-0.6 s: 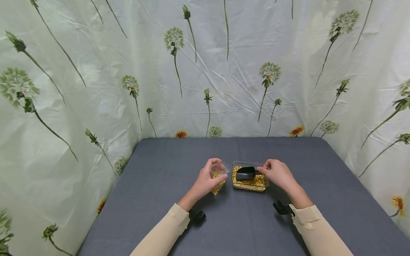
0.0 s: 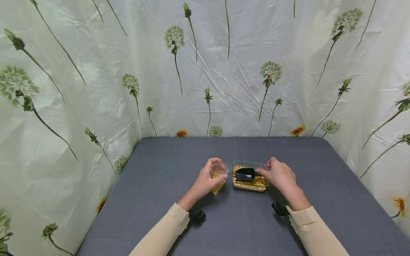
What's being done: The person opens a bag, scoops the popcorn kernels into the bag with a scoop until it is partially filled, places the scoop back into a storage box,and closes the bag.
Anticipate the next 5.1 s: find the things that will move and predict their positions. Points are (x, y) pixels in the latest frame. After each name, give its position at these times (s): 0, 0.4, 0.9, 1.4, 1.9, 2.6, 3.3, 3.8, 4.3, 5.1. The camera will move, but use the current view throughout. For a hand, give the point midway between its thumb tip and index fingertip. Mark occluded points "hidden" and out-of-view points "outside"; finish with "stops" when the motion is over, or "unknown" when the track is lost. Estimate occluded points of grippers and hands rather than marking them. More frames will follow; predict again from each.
left hand: (223, 170) (224, 170) (223, 169) (224, 169) (223, 168) (215, 161) (216, 163) (216, 165) (213, 164) (212, 164)
right hand: (261, 171) (262, 172) (261, 168) (246, 167) (230, 177) (223, 181) (219, 181) (221, 184) (223, 180) (230, 168)

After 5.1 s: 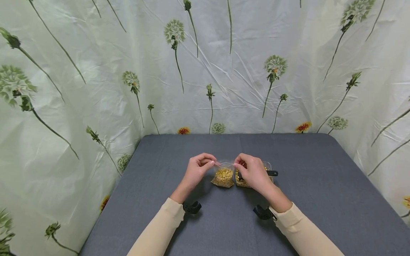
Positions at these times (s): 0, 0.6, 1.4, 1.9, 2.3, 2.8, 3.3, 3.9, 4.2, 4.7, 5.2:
clear zip bag of popcorn kernels: (223, 175) (223, 176) (224, 179) (225, 181) (225, 181) (224, 180) (223, 179) (222, 178) (222, 177) (222, 175) (219, 167)
left hand: (213, 162) (214, 164) (224, 174) (225, 174) (225, 175) (222, 174) (216, 173) (209, 172) (207, 171) (207, 167) (204, 160)
right hand: (232, 167) (232, 168) (227, 174) (225, 175) (226, 175) (228, 173) (230, 172) (233, 171) (233, 170) (233, 165) (229, 159)

